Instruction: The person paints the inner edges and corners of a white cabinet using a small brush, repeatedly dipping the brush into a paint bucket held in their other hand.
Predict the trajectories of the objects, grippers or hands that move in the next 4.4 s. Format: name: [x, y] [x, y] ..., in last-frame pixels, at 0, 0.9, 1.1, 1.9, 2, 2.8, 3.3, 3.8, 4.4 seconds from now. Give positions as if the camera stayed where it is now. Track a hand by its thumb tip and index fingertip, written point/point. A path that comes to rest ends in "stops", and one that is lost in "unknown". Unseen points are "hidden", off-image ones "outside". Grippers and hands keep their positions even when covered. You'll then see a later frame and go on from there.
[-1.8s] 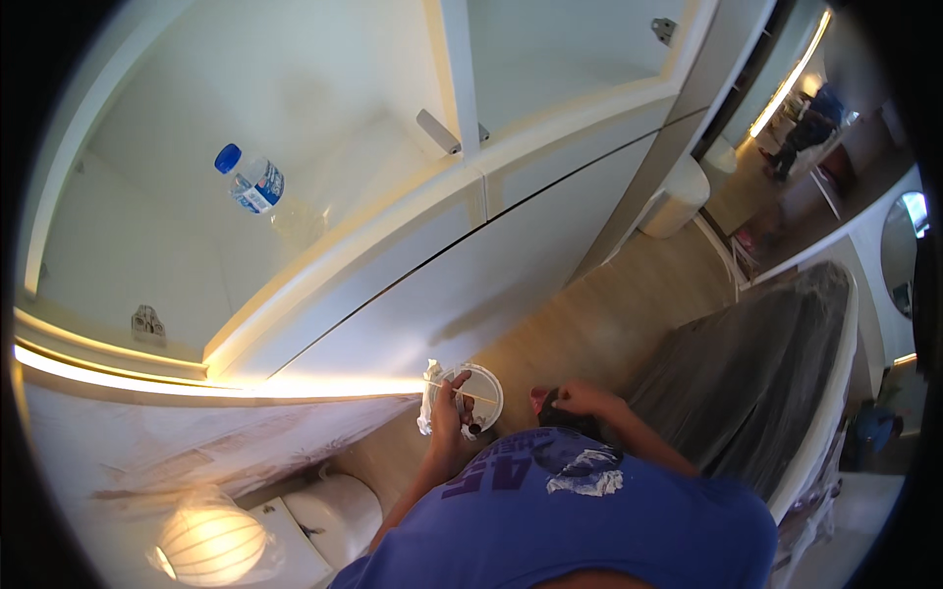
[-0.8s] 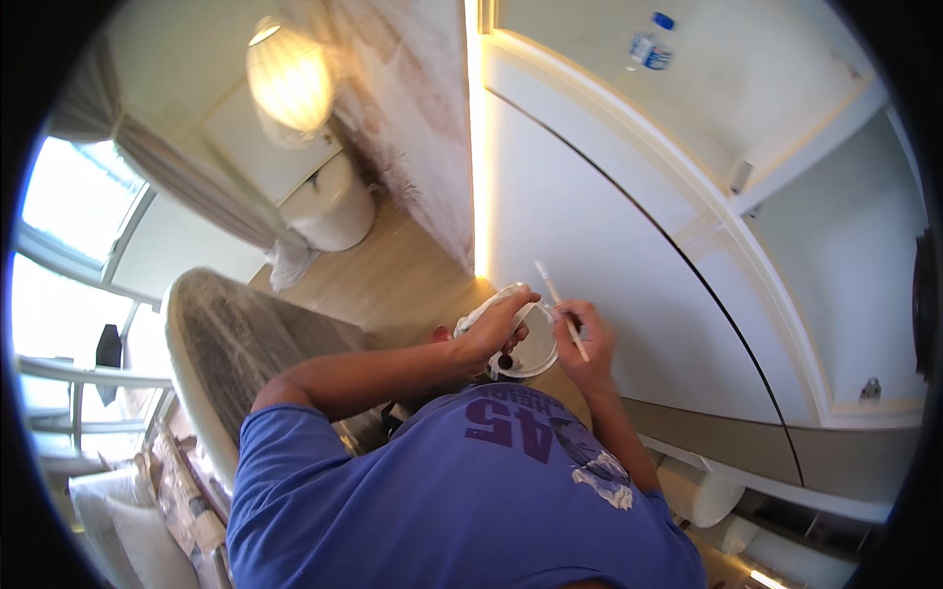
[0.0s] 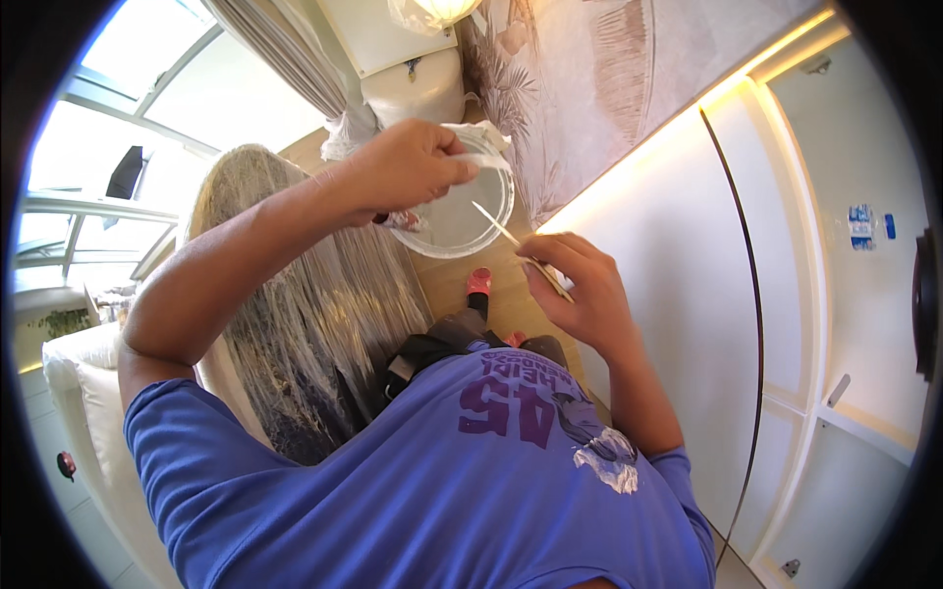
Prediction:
white paint bucket: [454, 203] [440, 226] [433, 218] [442, 210] [443, 210] [463, 193] [462, 201] [453, 198] [453, 199]
thin wooden paintbrush: [523, 252] hidden hidden [539, 231] [534, 242] [548, 258] [567, 261] [840, 318] [859, 290]
left hand: [477, 173]/[463, 181] [489, 172]/[476, 176] [483, 158]/[466, 164] [476, 157]/[460, 158] [477, 160]/[461, 161] [462, 155]/[447, 166] [446, 153]/[437, 164] [439, 151]/[428, 164] [435, 150]/[423, 161]
right hand: [534, 270]/[531, 255] [452, 213]/[437, 206] [464, 210]/[453, 209] [560, 242]/[541, 235] [557, 247]/[534, 244] [555, 273]/[547, 269] [567, 264]/[568, 263] [846, 337]/[856, 324] [851, 284]/[851, 275]

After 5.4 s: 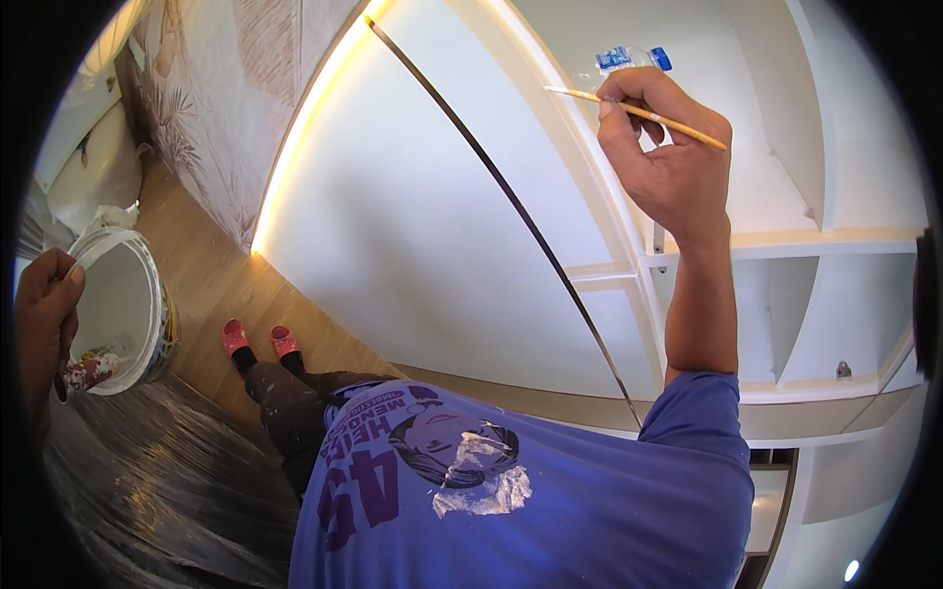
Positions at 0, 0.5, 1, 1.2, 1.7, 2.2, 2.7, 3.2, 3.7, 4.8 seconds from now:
thin wooden paintbrush: [637, 112] [639, 116] [639, 121] [634, 112] [639, 120] [638, 123] [636, 127] [637, 128] [636, 135] [635, 137]
right hand: [608, 106]/[610, 101] [615, 110]/[617, 107] [612, 115]/[613, 110] [609, 107]/[609, 100] [615, 116]/[615, 109] [612, 118]/[616, 115] [612, 121]/[613, 117] [616, 128]/[616, 122] stops

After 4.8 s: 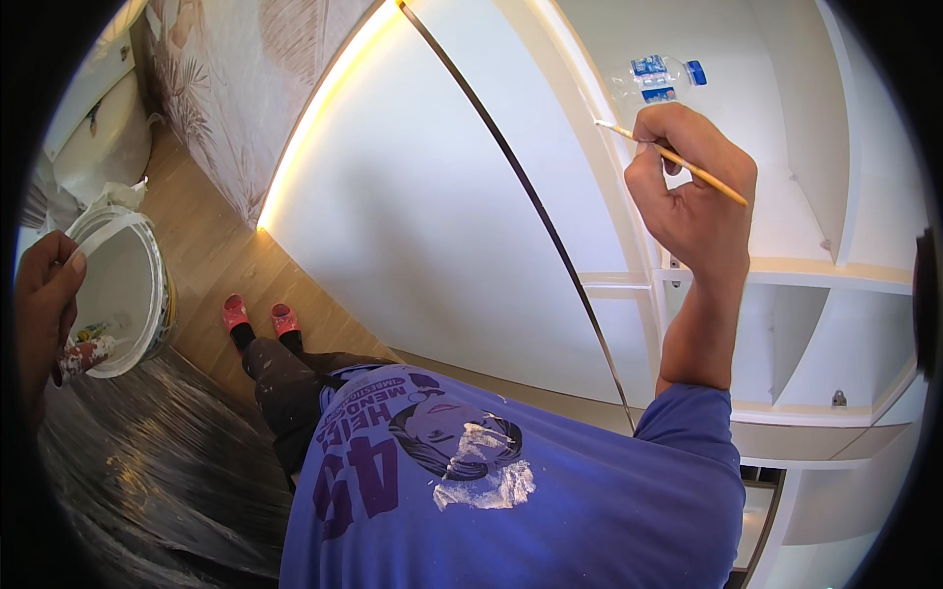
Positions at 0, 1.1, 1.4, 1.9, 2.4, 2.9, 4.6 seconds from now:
white paint bucket: [118, 293] [118, 293] [118, 291] [116, 293] [117, 290] [115, 295] [105, 339]
thin wooden paintbrush: [670, 156] [672, 169] [671, 171] [667, 158] [658, 129] [665, 137] hidden
right hand: [651, 148]/[650, 142] [654, 165]/[651, 154] [654, 164]/[651, 153] [648, 150]/[645, 140] [639, 121]/[634, 111] [647, 128]/[641, 118] [125, 295]/[135, 290]

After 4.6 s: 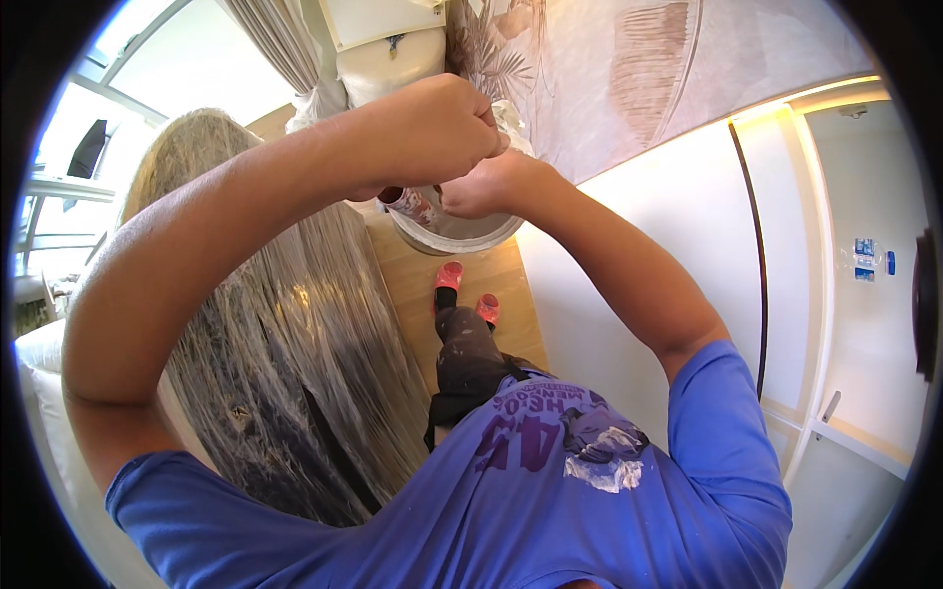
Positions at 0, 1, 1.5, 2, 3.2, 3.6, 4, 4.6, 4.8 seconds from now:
white paint bucket: [454, 203] [452, 182] [450, 194] [464, 177] [456, 177] [461, 178] [454, 177] stops
thin wooden paintbrush: hidden [581, 187] [611, 210] [764, 263] [854, 250] stops
left hand: [497, 145]/[473, 159] [498, 123]/[472, 137] [487, 144]/[468, 145] [462, 125]/[447, 137] [454, 123]/[436, 136] stops
right hand: [448, 192]/[453, 195] [568, 193]/[561, 184] [602, 215]/[594, 203] [745, 255]/[742, 247] [841, 241]/[840, 230] stops

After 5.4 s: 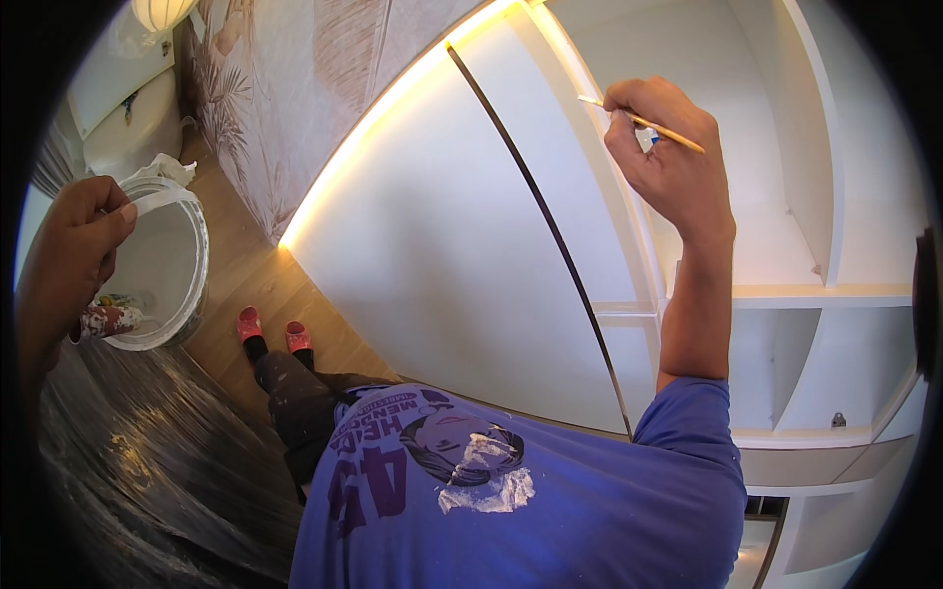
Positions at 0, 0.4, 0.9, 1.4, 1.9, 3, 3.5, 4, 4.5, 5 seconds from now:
thin wooden paintbrush: [642, 122] [644, 124] [643, 132] [645, 136] [648, 126] [650, 136] [646, 144] [660, 152] [650, 138] [647, 129]
right hand: [626, 117]/[619, 109] [626, 121]/[623, 115] [626, 126]/[621, 119] [631, 133]/[627, 130] [629, 124]/[625, 121] [634, 131]/[627, 125] [633, 140]/[627, 135] [642, 150]/[639, 145] [635, 132]/[627, 126] [628, 125]/[622, 119]

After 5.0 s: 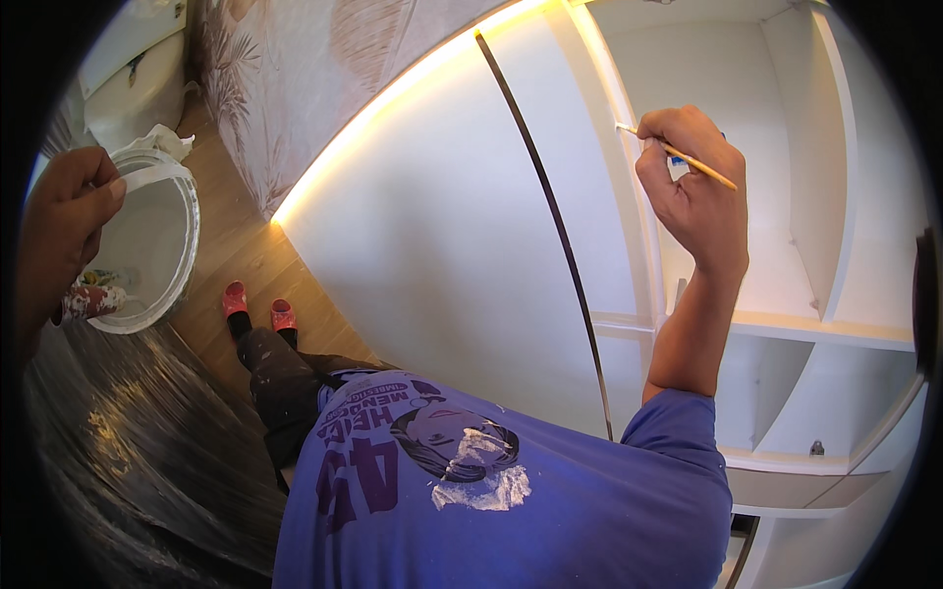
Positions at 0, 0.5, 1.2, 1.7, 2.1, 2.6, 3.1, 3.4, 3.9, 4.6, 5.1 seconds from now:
thin wooden paintbrush: [676, 152] [674, 159] [678, 157] [691, 196] [669, 186] [653, 183] [653, 167] [647, 141] [714, 172] [453, 290] [410, 276]
left hand: [112, 185]/[105, 202] [111, 188]/[104, 204] [113, 186]/[106, 202] [114, 190]/[106, 205] [115, 196]/[106, 215] [113, 196]/[104, 218] [112, 198]/[104, 221] [114, 197]/[105, 223] [112, 195]/[104, 217] [94, 199]/[84, 220] [92, 209]/[82, 231]
right hand: [658, 144]/[653, 137] [660, 151]/[655, 145] [662, 149]/[655, 140] [675, 178]/[670, 171] [656, 185]/[665, 157] [636, 193]/[651, 160] [634, 173]/[650, 139] [628, 145]/[642, 114] [674, 163]/[703, 140] [435, 289]/[444, 273] [404, 280]/[401, 268]

